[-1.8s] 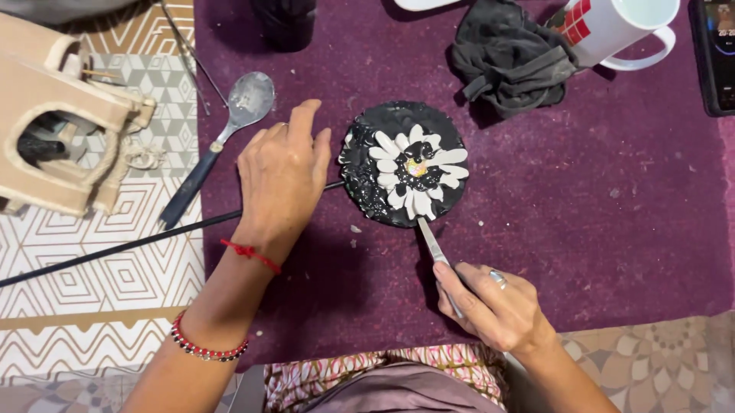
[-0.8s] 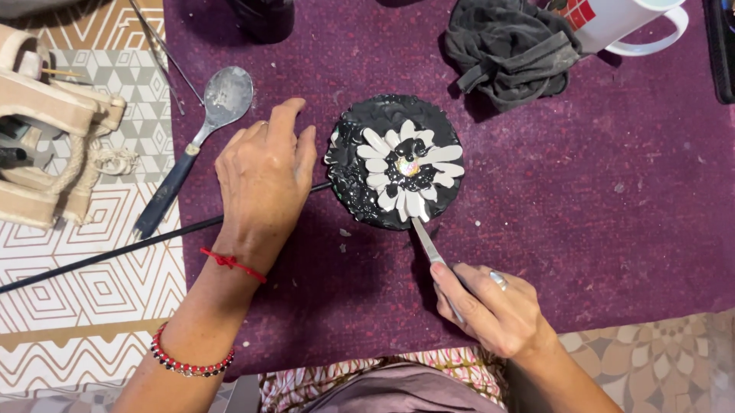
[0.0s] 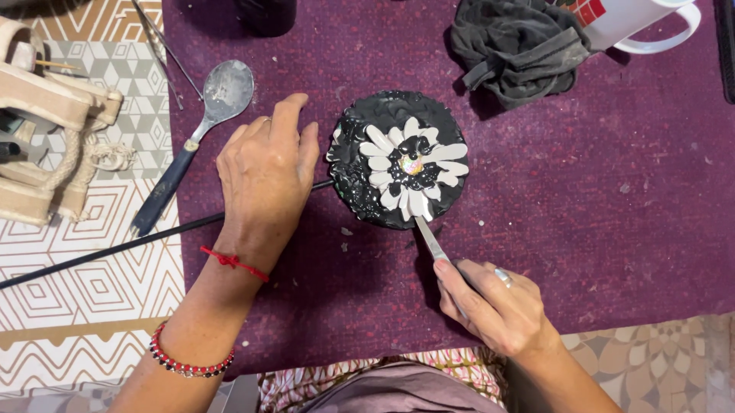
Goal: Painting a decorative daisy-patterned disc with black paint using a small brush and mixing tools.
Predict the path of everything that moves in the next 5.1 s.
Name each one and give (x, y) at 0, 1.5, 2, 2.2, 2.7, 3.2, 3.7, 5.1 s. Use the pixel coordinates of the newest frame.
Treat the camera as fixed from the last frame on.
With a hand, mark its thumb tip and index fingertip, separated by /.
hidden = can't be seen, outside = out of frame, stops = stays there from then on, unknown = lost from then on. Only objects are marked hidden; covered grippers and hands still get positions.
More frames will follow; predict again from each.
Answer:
small metal palette knife: (440, 257) (442, 261) (440, 258) (442, 258) (443, 258) (444, 258) (444, 258) (471, 252)
left hand: (310, 126)/(301, 99) (311, 126)/(303, 98) (311, 125)/(303, 99) (311, 126)/(302, 100) (311, 125)/(303, 99) (312, 125)/(304, 99) (310, 127)/(303, 99) (320, 188)/(305, 190)
right hand: (442, 278)/(440, 266) (448, 279)/(444, 267) (444, 278)/(441, 266) (447, 277)/(443, 264) (449, 276)/(443, 262) (449, 277)/(444, 263) (449, 279)/(445, 266) (478, 263)/(486, 245)

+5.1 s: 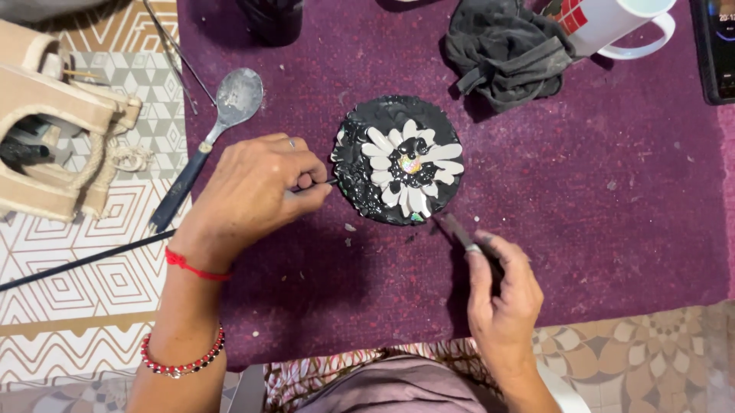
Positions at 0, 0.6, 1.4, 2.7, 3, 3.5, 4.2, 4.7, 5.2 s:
black daisy disc on a long black stick: (397, 159) (397, 140) stops
small metal palette knife: (470, 244) (468, 236) (459, 221) (464, 191) (460, 193) (449, 198) (644, 73) outside outside
left hand: (328, 186)/(313, 188) (333, 174)/(322, 180) stops
right hand: (476, 255)/(483, 237) (466, 246)/(476, 224) (459, 237)/(466, 225) (464, 199)/(458, 183) (460, 201)/(460, 187) (448, 208)/(453, 191) (652, 90)/(666, 83) outside outside

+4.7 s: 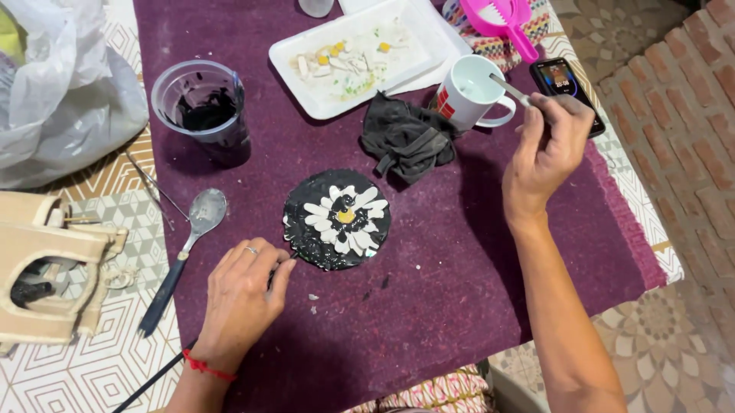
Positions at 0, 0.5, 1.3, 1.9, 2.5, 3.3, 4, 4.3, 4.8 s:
small metal palette knife: (523, 99) (496, 111) (380, 279) (376, 290) (355, 285) (360, 288) (358, 282) (361, 285) (364, 292)
right hand: (541, 105)/(538, 99) (513, 124)/(519, 111) (385, 291)/(388, 284) (379, 318)/(368, 309) (356, 314)/(351, 305) (357, 321)/(356, 309) (357, 313)/(356, 302) (361, 320)/(359, 304) (362, 320)/(362, 311)

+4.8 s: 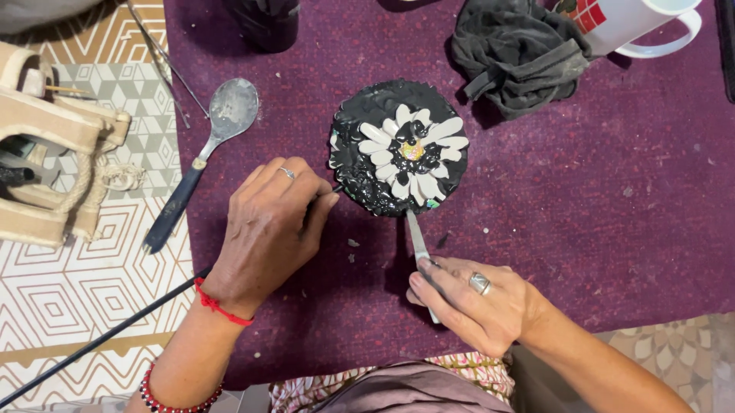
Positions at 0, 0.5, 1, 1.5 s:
small metal palette knife: (421, 256) (407, 246) stops
right hand: (413, 289)/(416, 280) (406, 283)/(400, 272) (403, 290)/(403, 280) (402, 281)/(400, 274)

